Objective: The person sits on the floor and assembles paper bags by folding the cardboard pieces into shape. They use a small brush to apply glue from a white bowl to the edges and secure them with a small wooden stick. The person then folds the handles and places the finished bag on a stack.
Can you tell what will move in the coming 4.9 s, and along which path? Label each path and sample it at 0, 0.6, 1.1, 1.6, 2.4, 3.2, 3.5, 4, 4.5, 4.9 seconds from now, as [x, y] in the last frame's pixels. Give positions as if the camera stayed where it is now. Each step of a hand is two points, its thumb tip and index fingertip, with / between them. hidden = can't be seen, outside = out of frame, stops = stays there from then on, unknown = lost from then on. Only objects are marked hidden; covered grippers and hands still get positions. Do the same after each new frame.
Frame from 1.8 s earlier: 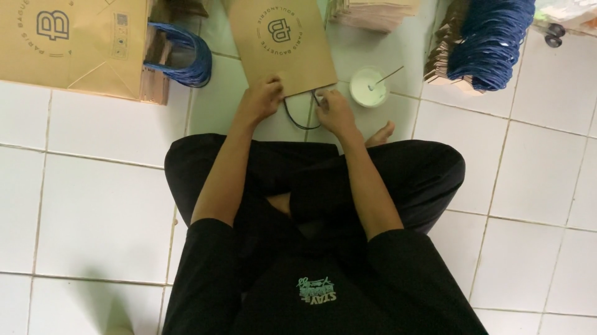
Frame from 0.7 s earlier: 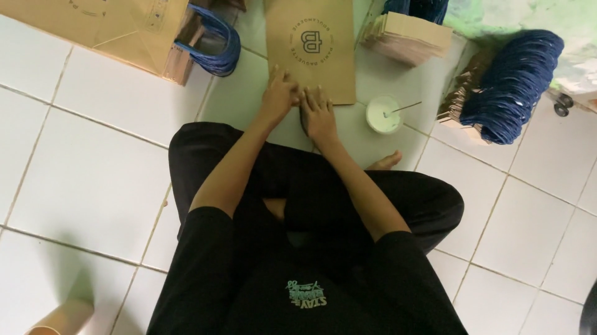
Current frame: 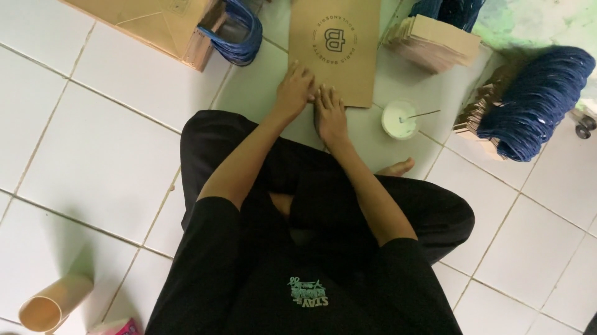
left hand: [313, 95]/[312, 83] [300, 100]/[313, 88] [304, 103]/[308, 86] [304, 110]/[307, 77] [303, 111]/[306, 70] [301, 109]/[311, 84] [301, 110]/[312, 84] [302, 110]/[311, 83] [299, 108]/[311, 71] [300, 109]/[308, 87]
right hand: [324, 114]/[316, 90] [319, 97]/[318, 83] [306, 97]/[317, 78] [313, 88]/[319, 80] [312, 91]/[326, 84] [309, 93]/[324, 83] [310, 106]/[321, 86] [310, 103]/[321, 84] [312, 94]/[322, 81] [319, 90]/[320, 83]

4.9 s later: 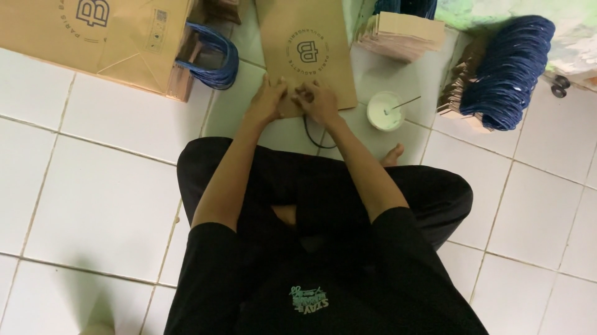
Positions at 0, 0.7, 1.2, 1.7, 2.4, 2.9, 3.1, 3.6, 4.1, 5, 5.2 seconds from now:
left hand: [282, 118]/[286, 95] [282, 116]/[286, 96] [281, 117]/[286, 96] [292, 106]/[287, 87] [297, 109]/[289, 87] [299, 113]/[291, 89] [299, 114]/[290, 87] [297, 112]/[289, 86] [299, 113]/[291, 88] [298, 112]/[296, 91] [297, 112]/[299, 92]
right hand: [296, 96]/[297, 90] [292, 95]/[295, 89] [294, 98]/[297, 91] [295, 124]/[298, 104] [297, 113]/[300, 100] [310, 117]/[304, 112] [310, 110]/[306, 95] [307, 112]/[301, 92] [329, 105]/[322, 91] [325, 101]/[324, 90] [322, 101]/[326, 90]

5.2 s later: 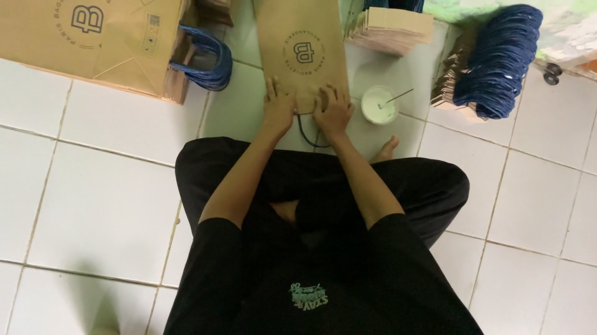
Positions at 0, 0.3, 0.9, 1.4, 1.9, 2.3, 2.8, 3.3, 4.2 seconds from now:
left hand: [294, 110]/[294, 91] [293, 110]/[292, 89] [295, 110]/[291, 89] [302, 120]/[313, 110] [310, 124]/[317, 108] [309, 130]/[317, 109] [309, 134]/[316, 110] stops

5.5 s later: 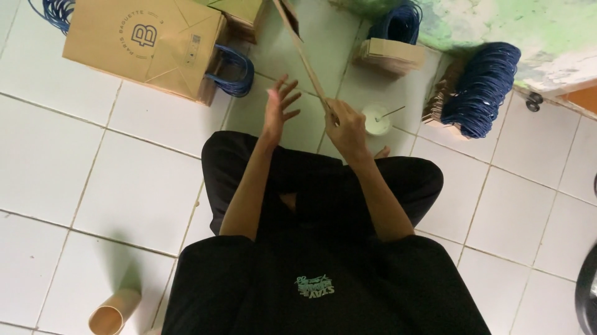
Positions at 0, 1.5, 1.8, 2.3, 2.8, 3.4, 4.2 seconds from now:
brown paper bag with logo and blue handles: [303, 54] [134, 35] [139, 45] [146, 41] [146, 38] stops
left hand: [272, 87]/[286, 75] [132, 73]/[84, 67] [189, 95]/[137, 84] [202, 97]/[165, 70] [196, 93]/[166, 66] [205, 93]/[168, 76] [213, 88]/[167, 71]
right hand: [328, 108]/[324, 105] outside [208, 26]/[200, 2] [223, 21]/[193, 4] [223, 15]/[190, 10] [224, 19]/[182, 6] [234, 2]/outside

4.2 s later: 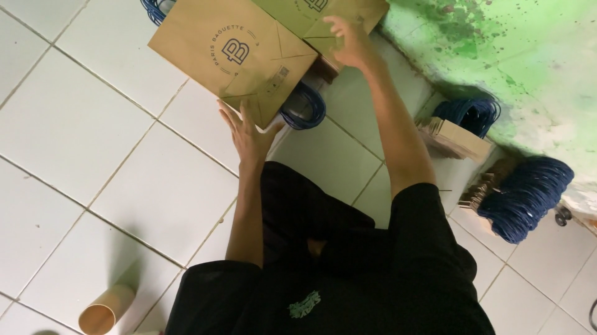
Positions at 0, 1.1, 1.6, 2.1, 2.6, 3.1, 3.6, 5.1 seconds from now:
brown paper bag with logo, no handles: [319, 11] [398, 29] [376, 191] [376, 107] [377, 102] [381, 111] [377, 105] [374, 105]
blue cord handles with cardboard strips: hidden hidden hidden hidden hidden [468, 133] [459, 131] [384, 157]
left hand: [284, 125]/[246, 97] [322, 122]/[337, 107] [333, 164]/[340, 138] [349, 144]/[337, 120] [334, 145]/[334, 125] [332, 145]/[338, 127] [349, 156]/[355, 147] [358, 159]/[356, 138]
right hand: [333, 50]/[325, 20] [410, 54]/[413, 42] [455, 181]/[472, 168] [392, 175]/[399, 166] [374, 182]/[378, 168] [389, 172]/[395, 162] [455, 145]/[467, 123] [379, 173]/[390, 157]

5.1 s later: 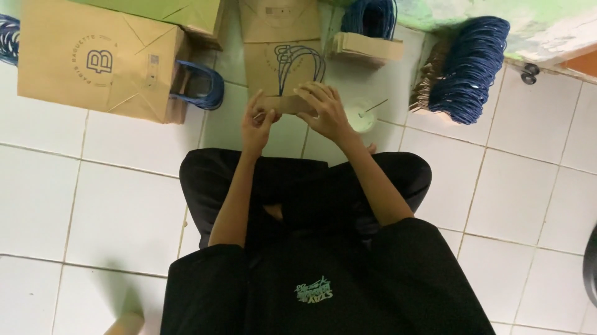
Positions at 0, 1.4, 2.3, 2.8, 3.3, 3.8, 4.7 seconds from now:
blue cord handles with cardboard strips: [291, 96] [476, 37] [416, 28] [414, 23] [403, 21] [288, 110] [288, 125]
left hand: [272, 110]/[259, 90] [357, 45]/[345, 29] [353, 50]/[355, 29] [358, 52]/[356, 29] [357, 64]/[349, 21] [273, 117]/[267, 105] [274, 124]/[273, 111]
right hand: [298, 114]/[294, 93] [453, 50]/[481, 39] [403, 42]/[412, 36] [400, 40]/[414, 29] [388, 47]/[411, 29] [295, 120]/[304, 93] [306, 125]/[300, 115]

